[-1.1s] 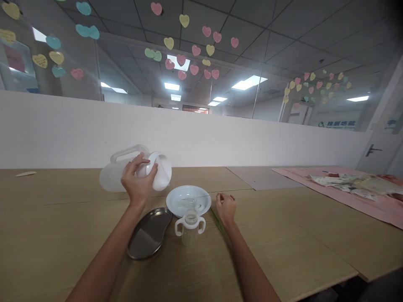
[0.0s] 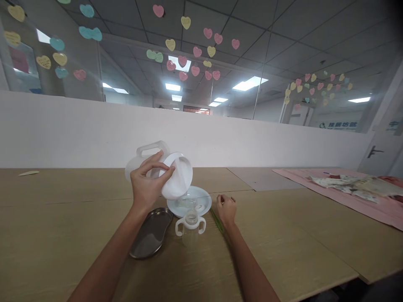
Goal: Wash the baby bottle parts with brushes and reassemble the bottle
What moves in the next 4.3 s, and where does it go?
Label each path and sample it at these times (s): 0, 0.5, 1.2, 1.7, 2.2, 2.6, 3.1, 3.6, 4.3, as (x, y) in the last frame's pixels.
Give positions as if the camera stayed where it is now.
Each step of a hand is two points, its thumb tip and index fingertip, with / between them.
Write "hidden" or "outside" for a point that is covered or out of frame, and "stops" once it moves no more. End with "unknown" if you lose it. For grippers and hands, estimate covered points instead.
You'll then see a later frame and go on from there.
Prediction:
translucent pitcher with white lid: (160, 170) (157, 170) (137, 190) stops
yellow sponge brush with green handle: (217, 221) (217, 221) (217, 221) (217, 221) (216, 209) (220, 198) (222, 188) (207, 189) (202, 193)
clear bottle nipple: hidden hidden hidden hidden hidden hidden (189, 195) (184, 182) (183, 176)
left hand: (173, 168)/(169, 169) (150, 159)/(142, 161) (123, 166)/(109, 170) (121, 164)/(108, 171) (119, 160)/(104, 157) (198, 209)/(191, 216) (193, 201)/(189, 195) (188, 185)/(180, 179) (185, 179)/(186, 177)
right hand: (220, 196)/(218, 203) (220, 196)/(218, 203) (221, 197)/(218, 204) (217, 203)/(217, 209) (213, 208)/(214, 211) (221, 199)/(219, 203) (224, 197)/(223, 192) (211, 195)/(211, 200) (206, 198)/(208, 204)

